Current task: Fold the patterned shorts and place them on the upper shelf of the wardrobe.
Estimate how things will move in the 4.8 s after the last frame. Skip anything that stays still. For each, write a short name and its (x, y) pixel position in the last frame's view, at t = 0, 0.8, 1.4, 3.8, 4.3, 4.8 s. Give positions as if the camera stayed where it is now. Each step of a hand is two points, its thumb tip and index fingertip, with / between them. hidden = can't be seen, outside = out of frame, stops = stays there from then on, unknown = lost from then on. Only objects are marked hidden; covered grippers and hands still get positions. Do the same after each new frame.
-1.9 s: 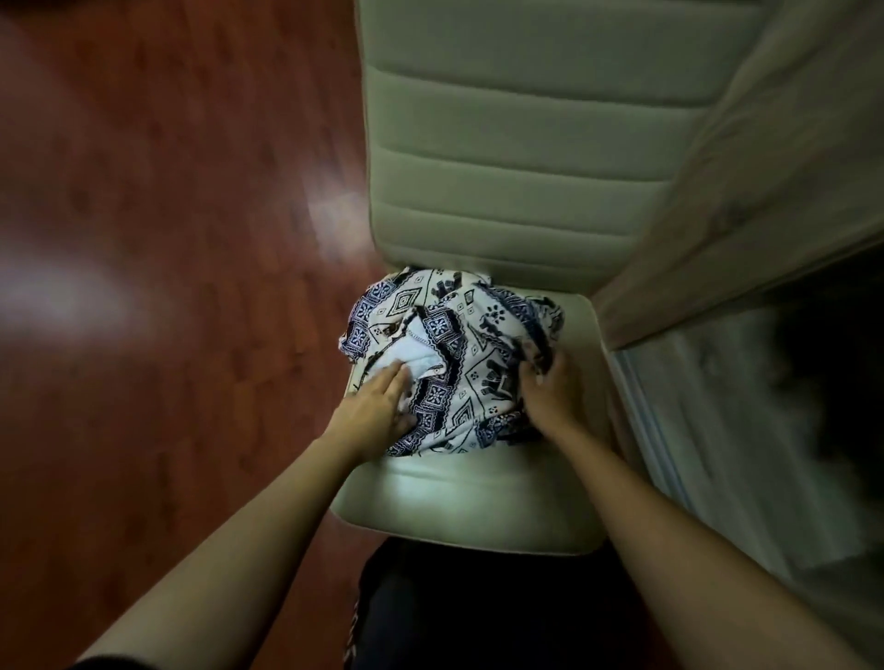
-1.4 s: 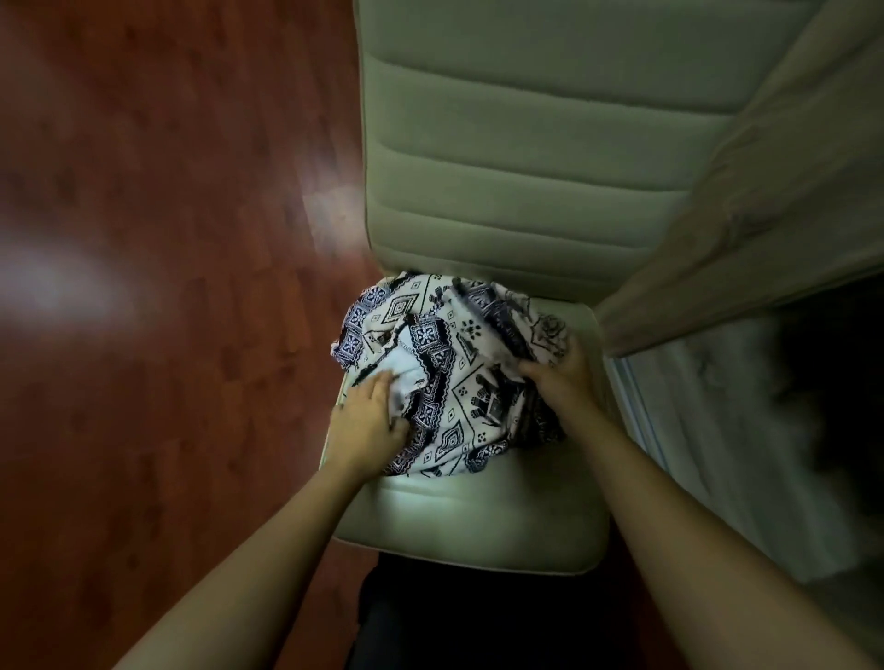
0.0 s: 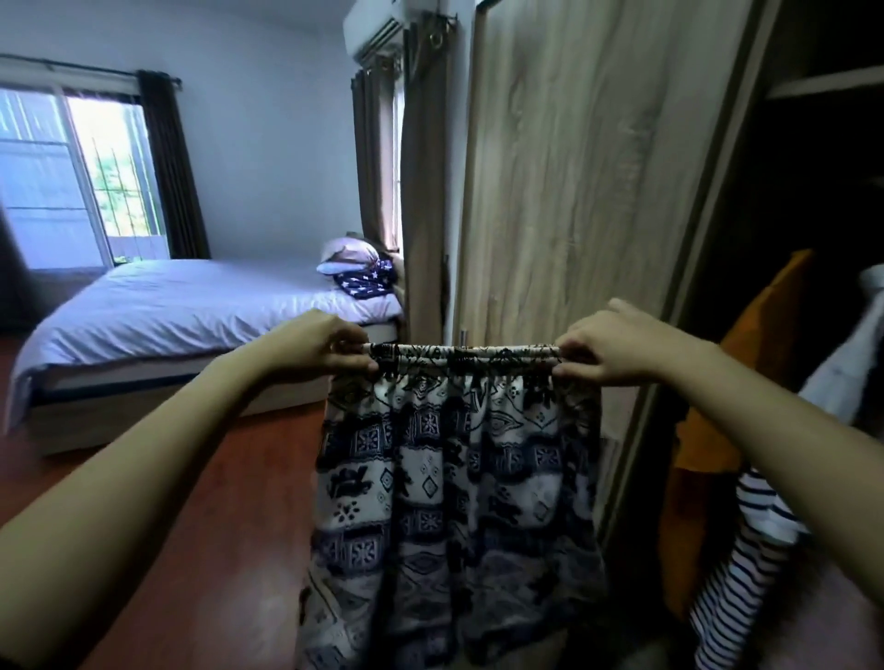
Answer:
black and white elephant-patterned shorts: (456, 504) (446, 420) (423, 441) hidden hidden outside
left hand: (380, 369)/(344, 367) (340, 285)/(331, 278) (336, 320)/(311, 299) unknown
right hand: (544, 372)/(557, 367) (538, 276)/(551, 273) (552, 311)/(543, 293) unknown

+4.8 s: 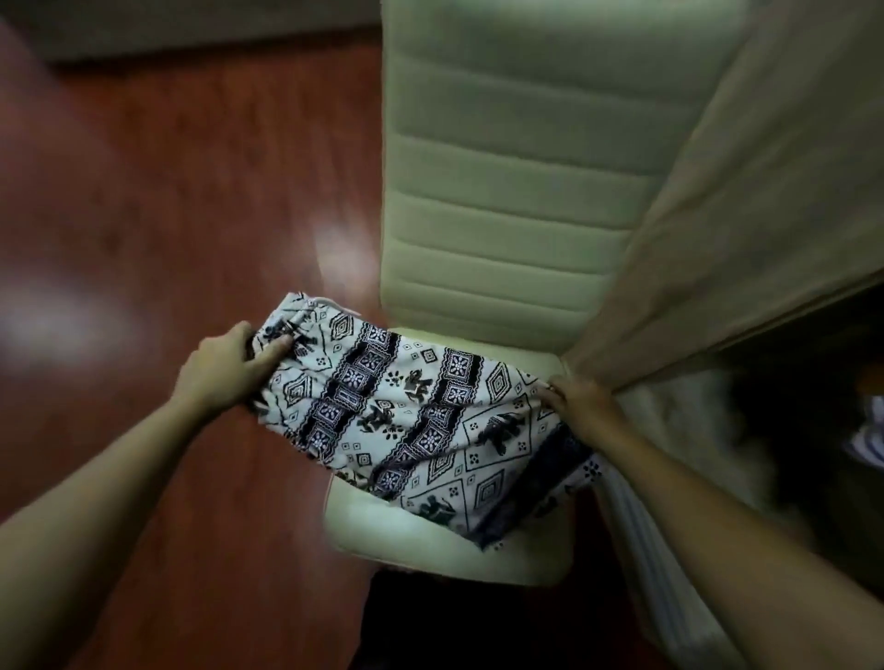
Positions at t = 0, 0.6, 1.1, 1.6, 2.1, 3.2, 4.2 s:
black and white elephant-patterned shorts: (421, 414) (436, 414) (469, 436) (431, 397) (422, 393) (471, 414) (464, 415)
left hand: (296, 335)/(256, 356) (346, 345)/(315, 352) (415, 365)/(391, 367) (321, 339)/(297, 344) (313, 352)/(293, 345) (460, 410)/(450, 373) (434, 358)/(432, 338)
right hand: (536, 389)/(553, 400) (543, 386)/(547, 408) (530, 429)/(539, 410) (552, 368)/(564, 372) (516, 434)/(536, 432) (510, 460)/(538, 426) (504, 452)/(488, 464)

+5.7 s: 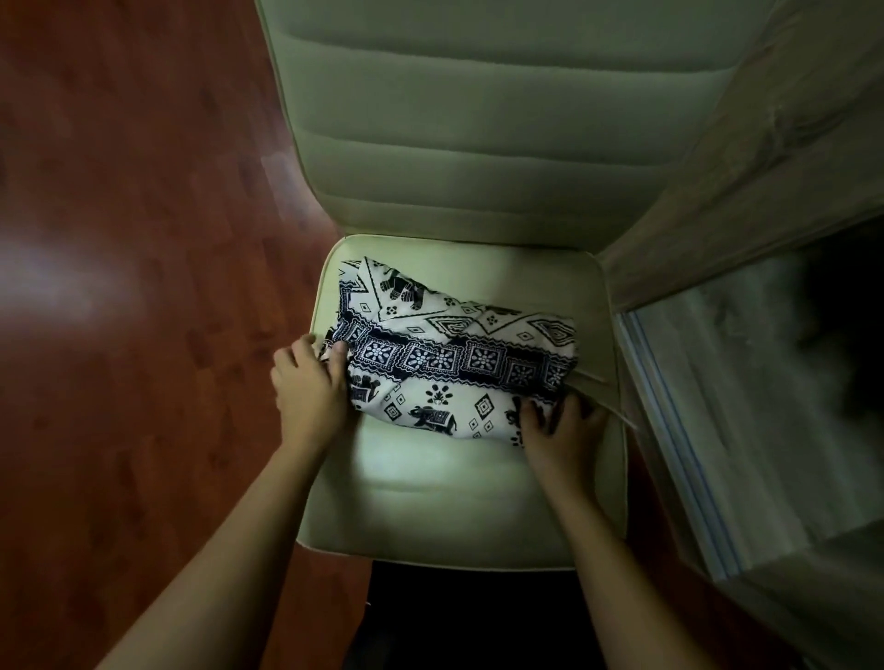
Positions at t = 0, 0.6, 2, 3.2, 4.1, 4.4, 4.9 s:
black and white elephant-patterned shorts: (449, 362) (487, 397) (489, 389) (485, 387) (486, 387) (485, 384) (480, 384)
left hand: (338, 345)/(322, 345) (368, 362)/(344, 358) (395, 354)/(368, 332) (479, 383)/(463, 328) (475, 377)/(459, 324) (476, 366)/(458, 313) (422, 387)/(375, 381)
right hand: (521, 399)/(543, 399) (599, 368)/(631, 379) (586, 388)/(613, 377) (507, 382)/(579, 348) (531, 396)/(575, 355) (534, 388)/(599, 356) (537, 401)/(561, 389)

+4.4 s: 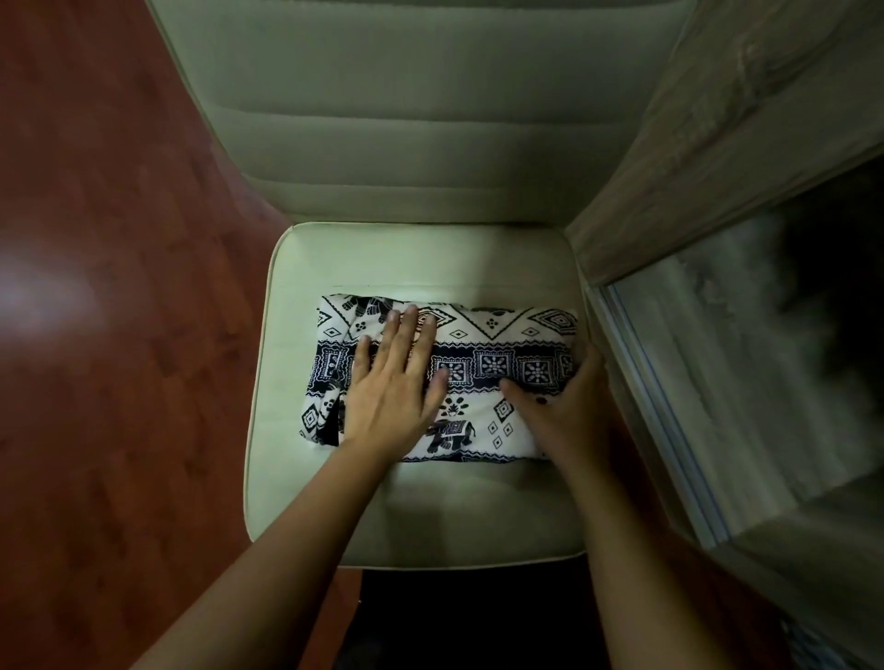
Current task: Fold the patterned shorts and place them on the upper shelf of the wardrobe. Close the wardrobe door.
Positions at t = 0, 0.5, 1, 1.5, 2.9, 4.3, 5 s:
black and white elephant-patterned shorts: (453, 380) (448, 379) (524, 250) hidden hidden hidden hidden
left hand: (438, 363)/(416, 307) (382, 389)/(336, 385) (352, 239)/(316, 197) unknown
right hand: (501, 382)/(569, 342) (505, 396)/(531, 379) (707, 229)/(733, 222) unknown

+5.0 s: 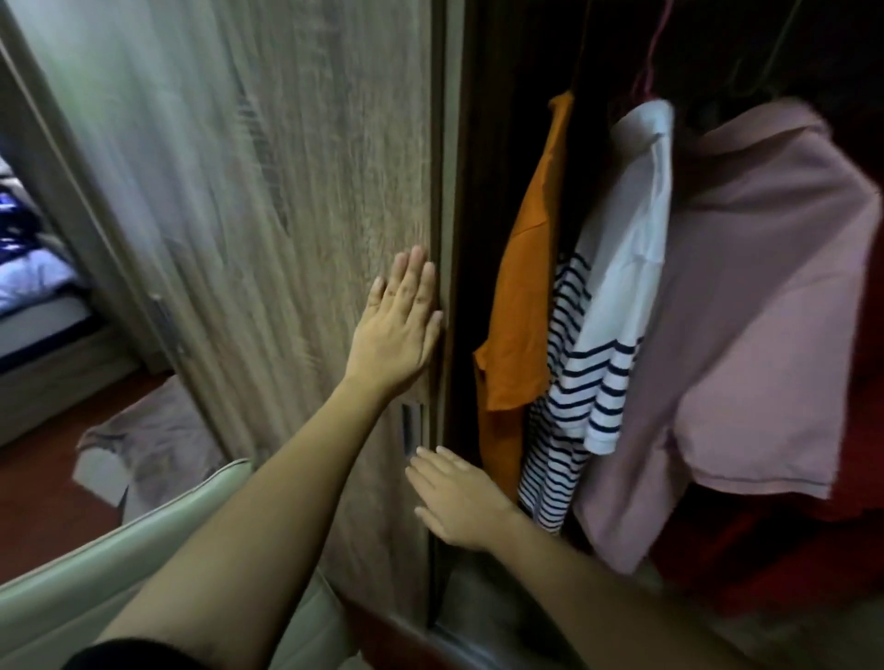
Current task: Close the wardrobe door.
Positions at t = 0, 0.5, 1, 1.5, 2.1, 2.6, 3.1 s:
wooden sliding wardrobe door: (276, 235) (293, 257) (310, 251) (456, 271) (625, 300) (695, 314) (662, 316)
left hand: (438, 311)/(422, 255) (438, 311)/(428, 264) (486, 327)/(481, 278) (663, 395)/(718, 353) outside outside outside
right hand: (420, 511)/(416, 470) (431, 468)/(402, 442) (453, 480)/(429, 451) (575, 557)/(564, 528) outside/(813, 660) outside outside

